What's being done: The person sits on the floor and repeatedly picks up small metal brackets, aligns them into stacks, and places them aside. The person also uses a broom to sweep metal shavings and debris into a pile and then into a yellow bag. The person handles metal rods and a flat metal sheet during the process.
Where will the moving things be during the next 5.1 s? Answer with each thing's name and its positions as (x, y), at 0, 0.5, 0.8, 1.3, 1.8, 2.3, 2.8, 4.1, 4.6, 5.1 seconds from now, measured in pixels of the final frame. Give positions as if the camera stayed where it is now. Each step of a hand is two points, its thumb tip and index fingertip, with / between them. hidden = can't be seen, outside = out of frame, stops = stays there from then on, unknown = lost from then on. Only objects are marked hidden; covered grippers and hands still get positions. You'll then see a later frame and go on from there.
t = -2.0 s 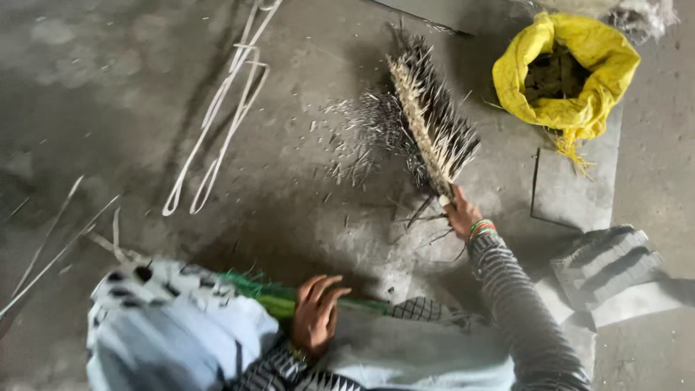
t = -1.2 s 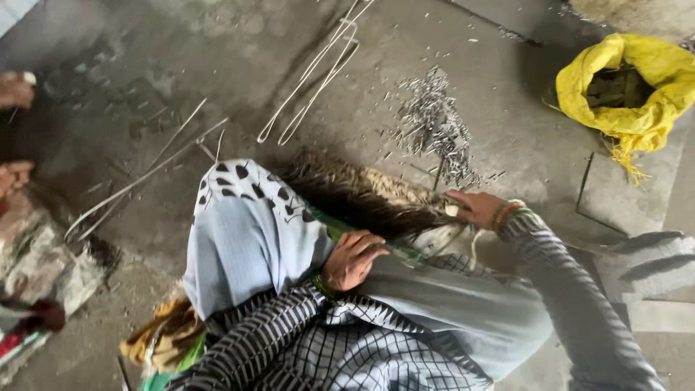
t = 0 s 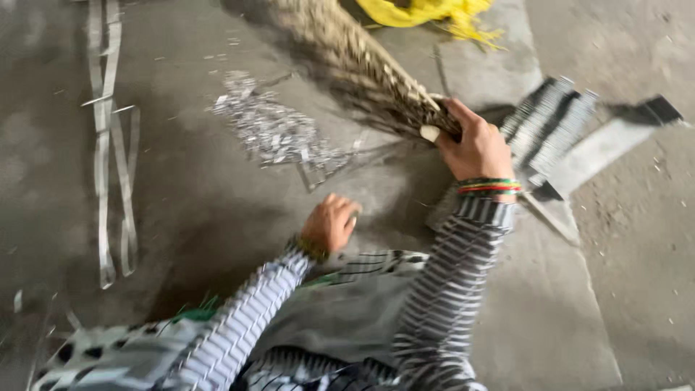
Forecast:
palm-leaf hand broom: (353, 60) (605, 66) (575, 67) (435, 44) (440, 51) (451, 55) (446, 51) (424, 80) (424, 67) outside
flat square metal sheet: (483, 81) (471, 64) (442, 87) (353, 121) (350, 123) (353, 126) (354, 120) (355, 111) (334, 105) (130, 169)
left hand: (353, 219)/(357, 209) (457, 110)/(459, 94) (425, 140)/(421, 119) (339, 133)/(319, 124) (332, 116)/(314, 124) (340, 111)/(320, 117) (342, 113)/(309, 112) (338, 84)/(334, 69) (331, 87)/(325, 67) (125, 173)/(108, 162)
right hand: (442, 138)/(451, 100) (562, 126)/(595, 113) (543, 122)/(566, 112) (403, 112)/(411, 112) (378, 120)/(400, 127) (388, 123)/(403, 133) (386, 121)/(402, 136) (364, 138)/(369, 151) (385, 133)/(388, 134) (501, 49)/(547, 4)

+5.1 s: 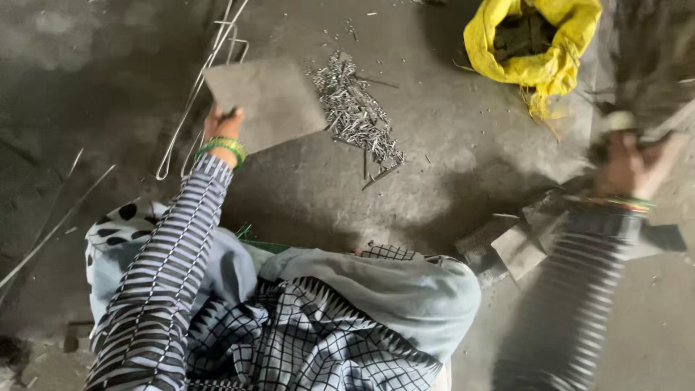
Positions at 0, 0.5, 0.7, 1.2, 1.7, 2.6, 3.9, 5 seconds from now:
palm-leaf hand broom: (649, 65) (426, 225) (409, 181) (428, 95) (402, 115) (471, 88) (475, 75) (366, 70)
flat square metal sheet: (266, 104) (226, 145) (231, 134) (254, 139) (293, 102) (316, 142) (251, 131) (254, 145)
pile of metal shavings: (354, 111) (354, 111) (354, 111) (339, 87) (337, 88) (339, 114) (337, 59) (360, 113)
left hand: (244, 108)/(235, 94) (191, 152)/(202, 142) (192, 142)/(199, 132) (223, 139)/(211, 134) (262, 94)/(250, 90) (286, 137)/(276, 134) (216, 134)/(210, 131) (224, 144)/(204, 141)
right hand: (614, 131)/(663, 110) (549, 255)/(529, 227) (526, 223)/(506, 198) (509, 185)/(523, 157) (457, 197)/(461, 172) (521, 215)/(535, 192) (484, 166)/(497, 144) (475, 105)/(461, 82)

